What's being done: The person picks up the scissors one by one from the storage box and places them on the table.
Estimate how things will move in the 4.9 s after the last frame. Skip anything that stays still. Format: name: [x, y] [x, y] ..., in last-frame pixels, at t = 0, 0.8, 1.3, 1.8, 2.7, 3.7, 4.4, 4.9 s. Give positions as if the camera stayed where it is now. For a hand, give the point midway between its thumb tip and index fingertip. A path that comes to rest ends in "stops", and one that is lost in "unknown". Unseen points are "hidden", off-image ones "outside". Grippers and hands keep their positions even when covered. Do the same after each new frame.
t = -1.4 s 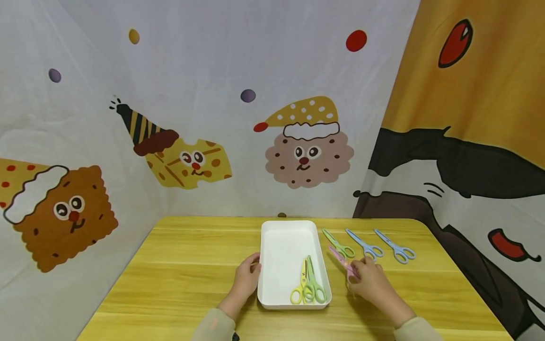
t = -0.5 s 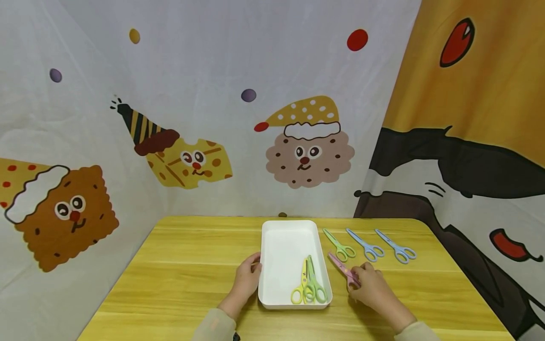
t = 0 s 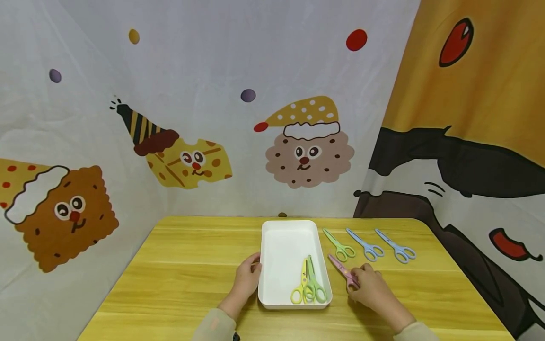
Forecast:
right hand: [353, 285] [352, 291] [352, 293] [351, 293] [350, 293] [343, 278] [322, 273] [306, 276]

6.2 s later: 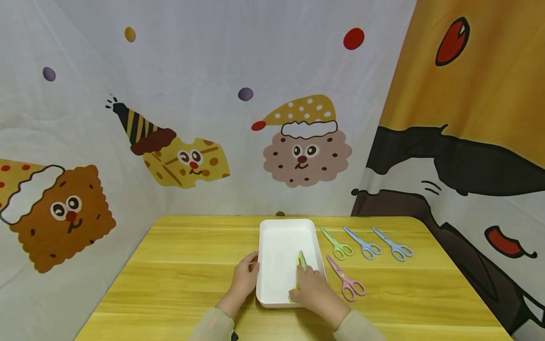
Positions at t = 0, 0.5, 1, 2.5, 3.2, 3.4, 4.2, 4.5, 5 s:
green scissors: [304, 265] [296, 270] [298, 271] [296, 272] [294, 269] [294, 268] [300, 260] [302, 257] [308, 254]
right hand: [295, 280] [297, 282] [300, 285] [301, 284] [299, 281] [300, 277] [304, 269] [307, 266] [313, 263]

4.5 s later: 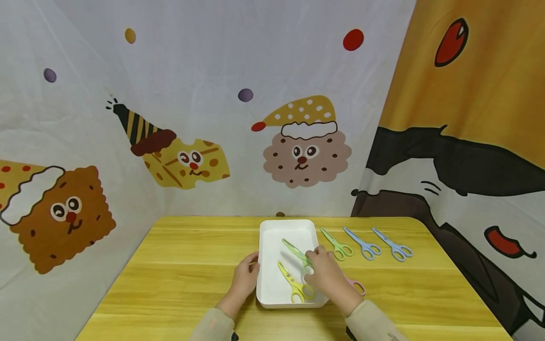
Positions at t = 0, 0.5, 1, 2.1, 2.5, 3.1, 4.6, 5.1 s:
green scissors: [302, 258] [308, 254] [315, 252] [335, 252] [342, 252] [355, 255] [378, 269] [379, 275]
right hand: [307, 267] [313, 264] [320, 260] [337, 258] [346, 261] [362, 265] [384, 279] [386, 287]

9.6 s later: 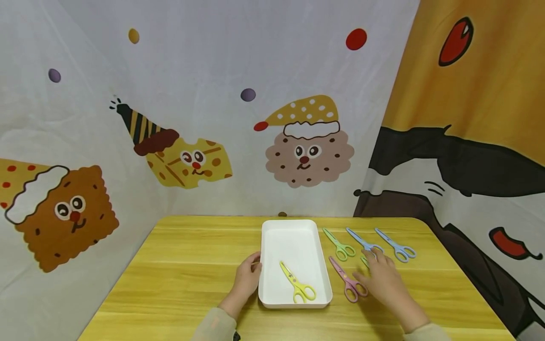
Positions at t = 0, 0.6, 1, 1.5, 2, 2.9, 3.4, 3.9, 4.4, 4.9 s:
right hand: [360, 263] [338, 261] [325, 263] [308, 267] [297, 274] [291, 280] [296, 284] [299, 294] stops

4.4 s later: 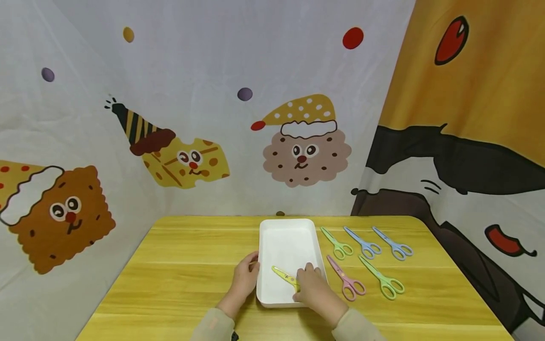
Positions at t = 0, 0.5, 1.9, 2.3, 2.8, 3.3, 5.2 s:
yellow scissors: [291, 280] [292, 281] [292, 270] [295, 267] [300, 263] [307, 259] [336, 255]
right hand: [297, 292] [299, 293] [300, 279] [302, 277] [307, 272] [314, 269] [342, 263]

